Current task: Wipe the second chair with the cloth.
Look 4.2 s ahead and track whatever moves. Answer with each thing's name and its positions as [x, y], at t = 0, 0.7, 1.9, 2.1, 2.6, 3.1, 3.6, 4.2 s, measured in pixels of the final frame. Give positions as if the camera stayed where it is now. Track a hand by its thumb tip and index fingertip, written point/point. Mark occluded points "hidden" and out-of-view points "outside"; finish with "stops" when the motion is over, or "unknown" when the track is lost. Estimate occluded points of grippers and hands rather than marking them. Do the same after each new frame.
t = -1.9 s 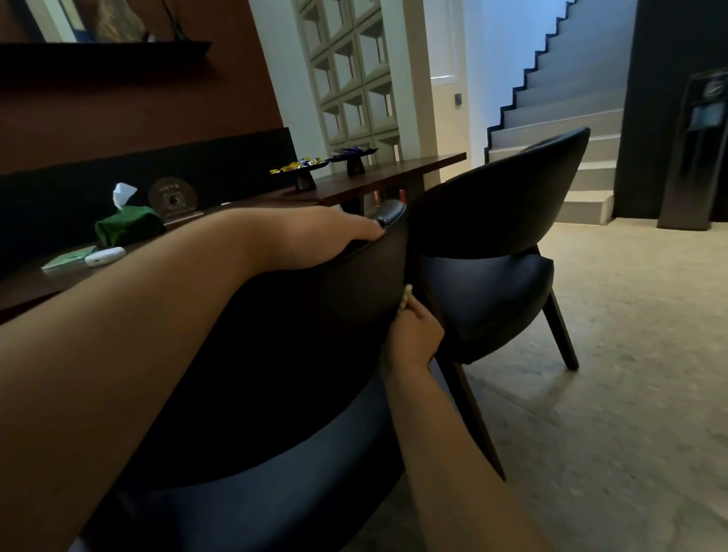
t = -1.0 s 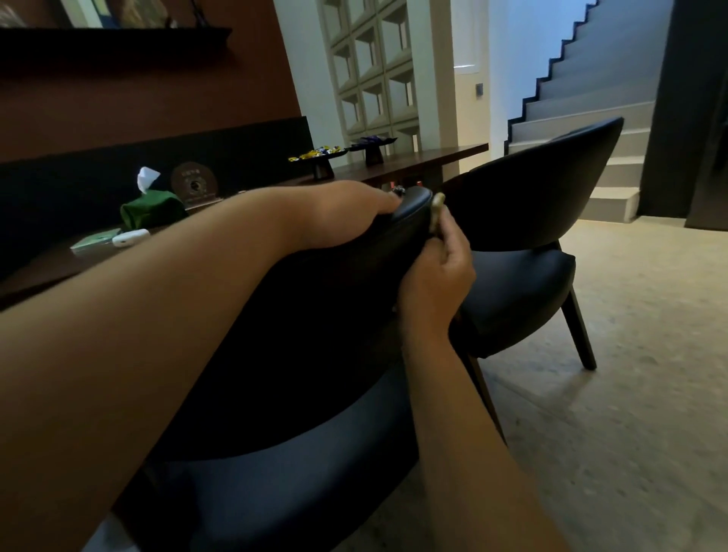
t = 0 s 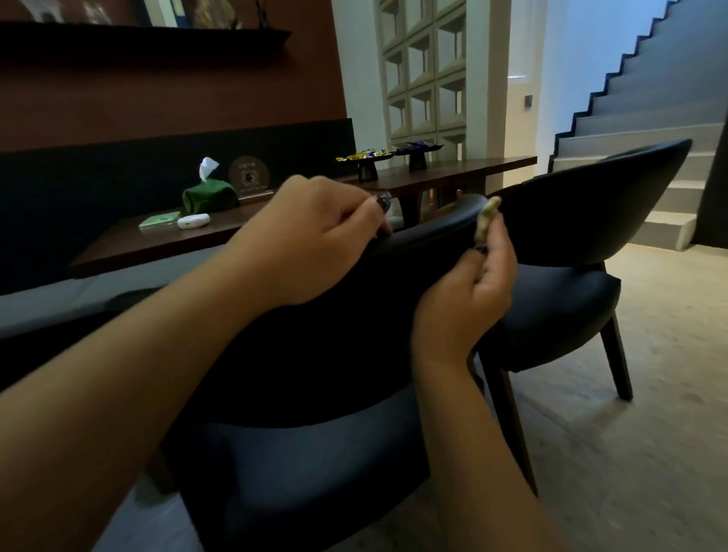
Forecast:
green and cream checkered cloth: [486, 221] [349, 388] [466, 300] [469, 307] [413, 355] [487, 254] [412, 275] [390, 407]
left hand: [385, 193]/[394, 233] [233, 379]/[199, 397] [268, 399]/[310, 376] [271, 399]/[309, 378] [274, 401]/[314, 378] [272, 405]/[313, 382] [274, 400]/[316, 379] [281, 424]/[316, 399]
right hand: [474, 255]/[497, 219] [334, 421]/[301, 407] [460, 284]/[445, 285] [463, 317]/[456, 302] [398, 379]/[442, 342] [485, 249]/[466, 249] [409, 303]/[437, 261] [388, 431]/[403, 383]

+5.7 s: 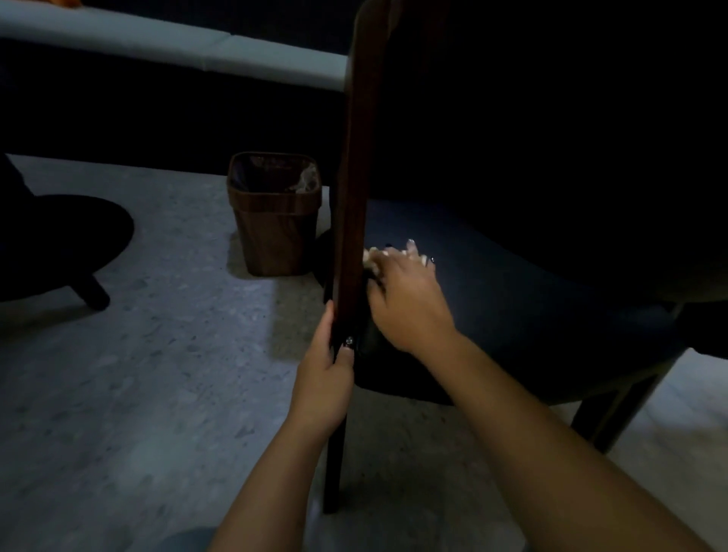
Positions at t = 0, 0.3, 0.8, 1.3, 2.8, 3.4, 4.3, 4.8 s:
green and cream checkered cloth: [389, 257] [380, 314] [403, 377] [402, 365] [682, 319] [667, 366] hidden hidden
left hand: [348, 338]/[336, 292] [344, 340]/[336, 316] [315, 366]/[337, 373] [336, 345]/[373, 347] [479, 364]/[474, 361] [485, 367]/[473, 366] [432, 347]/[424, 346] [422, 343]/[420, 341]
right hand: [378, 270]/[377, 259] [383, 355]/[374, 307] [401, 412]/[372, 389] [404, 392]/[382, 376] [687, 329]/[682, 318] [680, 358]/[651, 349] unknown

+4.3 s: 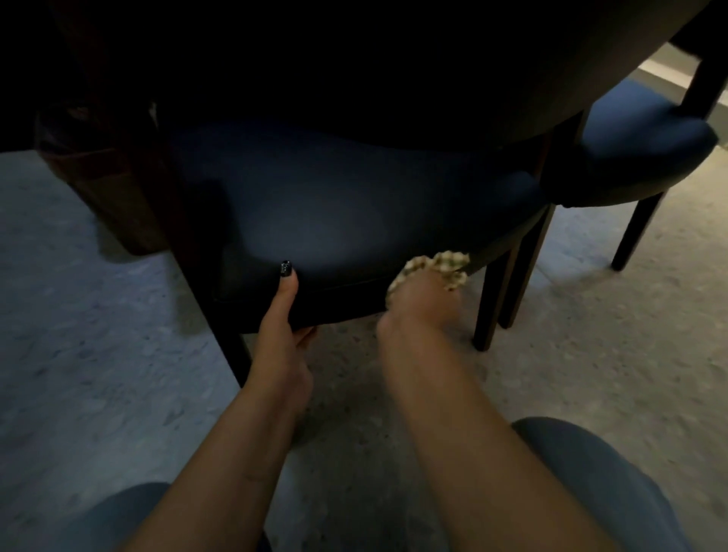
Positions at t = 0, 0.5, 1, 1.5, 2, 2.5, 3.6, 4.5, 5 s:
green and cream checkered cloth: hidden hidden [360, 235] [321, 216] [355, 220] [429, 208] [445, 298] [188, 284] [257, 222]
left hand: [296, 270]/[302, 273] [278, 268]/[296, 269] [272, 268]/[294, 272] [272, 265]/[292, 270] [273, 267]/[293, 273] [310, 264]/[308, 274] [312, 266]/[305, 286] [211, 303]/[237, 279] [235, 273]/[262, 282]

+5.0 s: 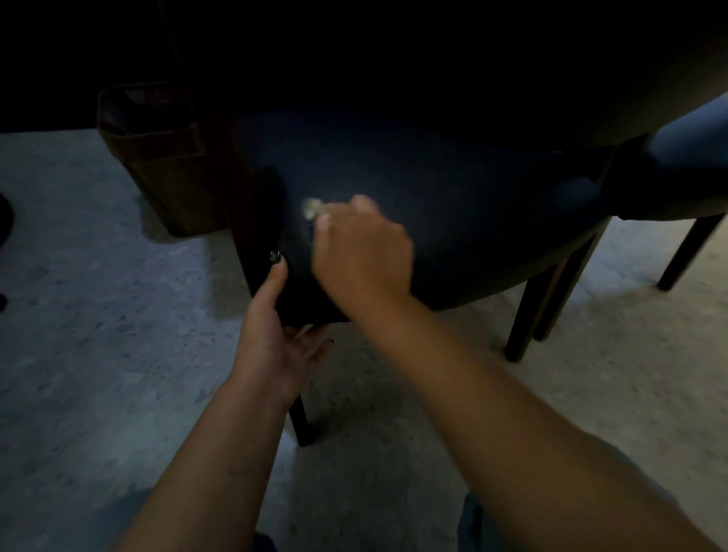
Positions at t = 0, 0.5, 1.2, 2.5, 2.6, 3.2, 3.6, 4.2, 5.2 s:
green and cream checkered cloth: [315, 212] [381, 237] hidden outside outside outside [652, 69] [666, 101] outside
black padded chair with wooden arms: [415, 154] [415, 154] [415, 154] [415, 154] [415, 154] [415, 154] [415, 154] [439, 197] [482, 289]
right hand: [325, 209]/[333, 219] [389, 246]/[391, 245] unknown

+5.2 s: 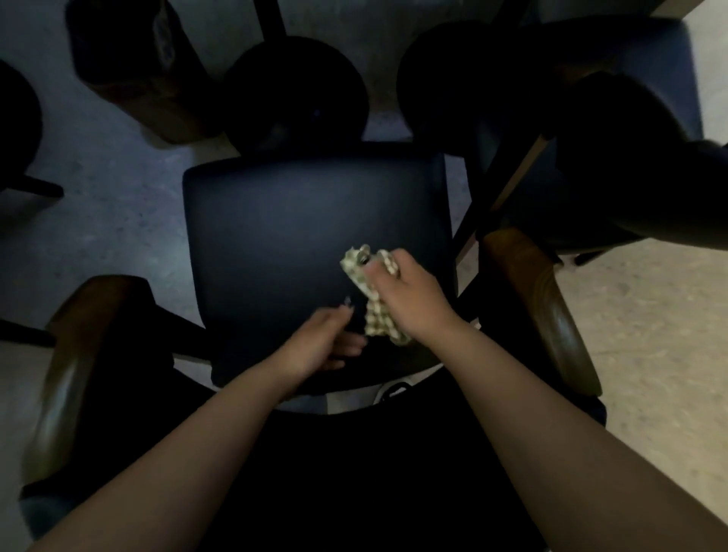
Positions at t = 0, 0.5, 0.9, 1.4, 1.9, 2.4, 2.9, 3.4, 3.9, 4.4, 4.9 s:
green and cream checkered cloth: [373, 291] [357, 202] [373, 159] [537, 113] [465, 267] [457, 247] [448, 214] [444, 223] [411, 148] [406, 150] [281, 162]
left hand: [349, 305]/[356, 321] [342, 186]/[336, 181] [341, 121]/[338, 130] [446, 143]/[429, 131] [427, 226]/[414, 190] [372, 259]/[376, 183] [371, 260]/[374, 185] [372, 259]/[373, 183] [369, 260]/[372, 182] [296, 229]/[316, 188] [196, 179]/[172, 168]
right hand: [364, 258]/[371, 274] [398, 171]/[398, 150] [413, 145]/[415, 111] [542, 127]/[560, 105] [463, 267]/[460, 274] [454, 228]/[448, 234] [446, 180]/[427, 197] [444, 204]/[444, 213] [413, 131]/[405, 144] [384, 133]/[398, 154] [259, 142]/[272, 156]

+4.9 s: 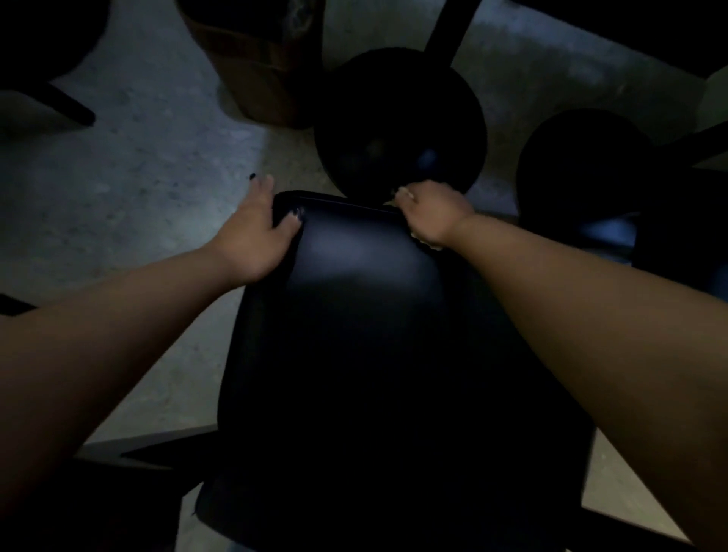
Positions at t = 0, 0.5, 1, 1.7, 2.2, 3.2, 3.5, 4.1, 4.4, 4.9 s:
green and cream checkered cloth: [412, 222] [339, 254] [262, 288] [288, 192] [445, 236] [521, 250] [523, 257] [591, 359] [578, 313] [505, 284]
left hand: [299, 211]/[267, 177] [153, 217]/[195, 241] [144, 202]/[193, 227] [232, 192]/[259, 203] [300, 298]/[303, 198] [364, 335]/[396, 234] [362, 336]/[395, 234] [359, 336]/[393, 235] [358, 334]/[394, 234] [344, 241]/[346, 194]
right hand: [398, 188]/[400, 207] [238, 212]/[260, 203] [230, 348]/[238, 343] [287, 211]/[303, 166] [437, 261]/[451, 222] [511, 272]/[524, 242] [524, 287]/[522, 253] [569, 378]/[607, 350] [556, 335]/[587, 300] [485, 311]/[506, 273]

